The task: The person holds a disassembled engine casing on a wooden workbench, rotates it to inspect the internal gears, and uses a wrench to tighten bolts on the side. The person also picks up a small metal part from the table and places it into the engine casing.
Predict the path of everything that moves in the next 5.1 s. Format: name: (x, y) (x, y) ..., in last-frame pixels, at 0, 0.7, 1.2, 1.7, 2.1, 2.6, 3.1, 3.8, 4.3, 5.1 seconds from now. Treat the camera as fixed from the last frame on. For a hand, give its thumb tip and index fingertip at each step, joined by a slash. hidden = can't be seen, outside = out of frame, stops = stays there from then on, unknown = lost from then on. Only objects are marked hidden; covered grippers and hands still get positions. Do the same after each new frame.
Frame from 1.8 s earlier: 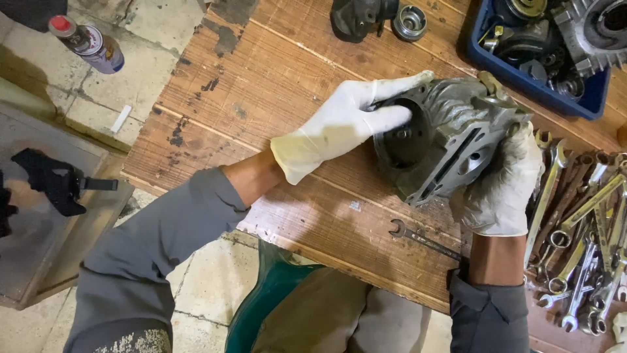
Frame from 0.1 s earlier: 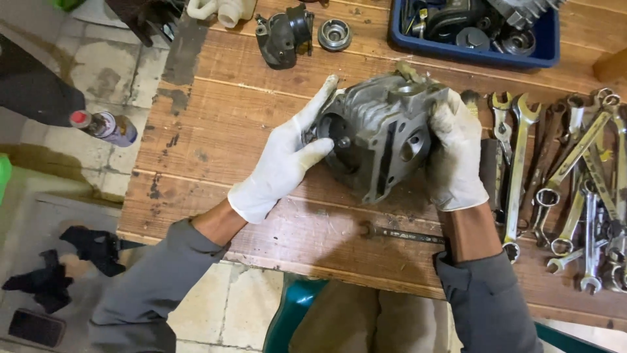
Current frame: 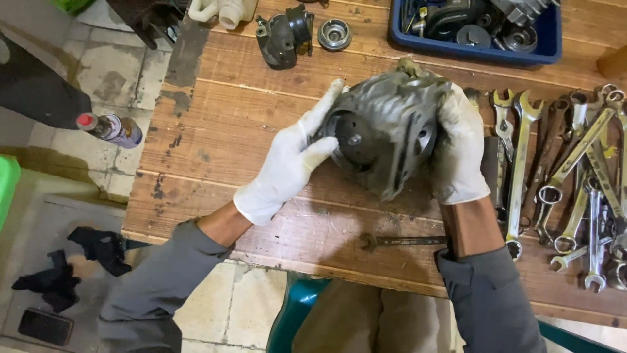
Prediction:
grey metal engine casing with timing gear: (382, 132) (394, 127) (397, 127) (404, 127) (404, 132) (406, 141) (400, 141) (400, 139) (399, 136) (392, 133)
left hand: (337, 137)/(336, 87) (373, 110)/(360, 84) (379, 153)/(377, 71) (380, 155)/(373, 71) (357, 148)/(369, 71) (345, 137)/(368, 69) (349, 135)/(363, 72) (369, 147)/(369, 75) (368, 140)/(367, 70) (372, 155)/(372, 74)
right hand: (434, 109)/(421, 103) (438, 128)/(428, 121) (432, 144)/(422, 138) (421, 143)/(411, 137) (422, 143)/(412, 139) (420, 139)/(411, 136) (426, 136)/(415, 133) (432, 134)/(419, 131) (437, 135)/(422, 132) (447, 136)/(428, 130)

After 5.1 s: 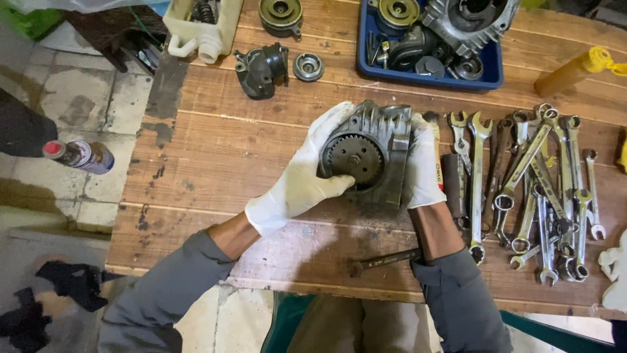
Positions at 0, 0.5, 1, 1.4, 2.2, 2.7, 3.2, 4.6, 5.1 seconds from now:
left hand: (352, 179)/(348, 110) (369, 154)/(347, 109) (347, 174)/(353, 114) (377, 173)/(352, 108) (340, 151)/(350, 111) (371, 181)/(351, 106) (367, 149)/(348, 105) (339, 162)/(350, 109) (342, 146)/(351, 112)
right hand: (417, 153)/(400, 148) (408, 113)/(385, 111) (418, 107)/(393, 104) (421, 108)/(398, 106) (422, 106)/(396, 104) (419, 107)/(391, 105) (417, 108)/(390, 107) (423, 109)/(396, 107) (424, 110)/(397, 107)

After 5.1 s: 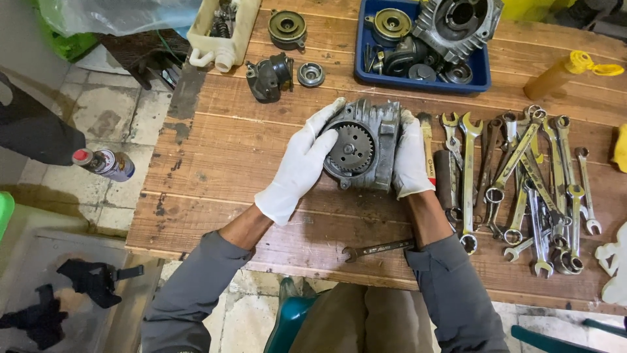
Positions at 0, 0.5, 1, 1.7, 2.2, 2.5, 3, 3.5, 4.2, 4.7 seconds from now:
right hand: (413, 108)/(389, 107) (410, 105)/(389, 105) (406, 107)/(384, 108) (407, 139)/(391, 137) (415, 154)/(400, 152) (417, 157)/(404, 155) (417, 159)/(405, 157) (409, 113)/(397, 115) (403, 104)/(392, 107) (405, 105)/(394, 108)

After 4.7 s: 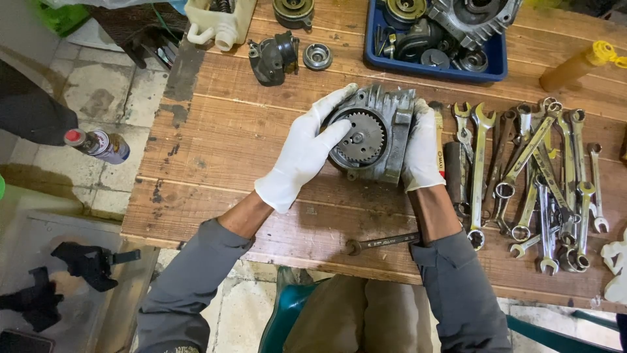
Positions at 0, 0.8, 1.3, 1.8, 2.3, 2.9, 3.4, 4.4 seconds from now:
left hand: (348, 123)/(352, 88) (350, 121)/(350, 89) (344, 133)/(351, 89) (344, 130)/(352, 89) (343, 133)/(352, 89) (340, 143)/(352, 88) (340, 140)/(353, 90) (358, 154)/(355, 87)

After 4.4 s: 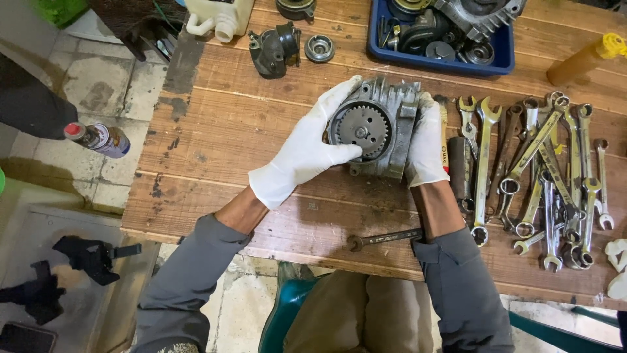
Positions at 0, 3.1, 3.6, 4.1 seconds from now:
left hand: (360, 149)/(358, 79) (347, 110)/(355, 76) stops

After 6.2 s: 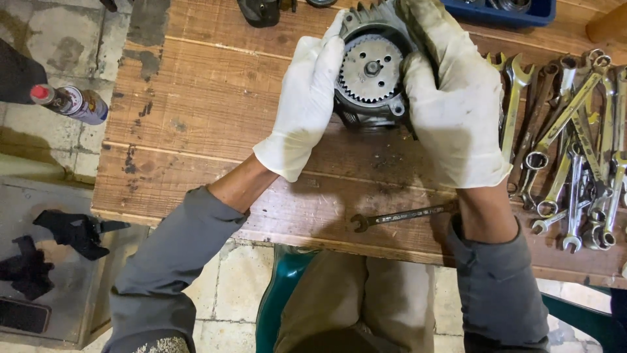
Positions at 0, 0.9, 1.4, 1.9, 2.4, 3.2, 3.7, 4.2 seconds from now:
grey metal engine casing with timing gear: (374, 65) (385, 55) (389, 55) (391, 55) (393, 54) (389, 57) (378, 63) (383, 69)
left hand: (337, 41)/(338, 11) (353, 78)/(341, 8) (365, 87)/(343, 7) (363, 80)/(343, 9) (376, 93)/(338, 3) (378, 117)/(336, 17) (354, 106)/(340, 12) (371, 109)/(352, 10)
right hand: (417, 59)/outside (433, 40)/outside (439, 36)/outside (441, 27)/outside (443, 25)/outside (443, 30)/outside (476, 70)/outside (420, 93)/(425, 70)

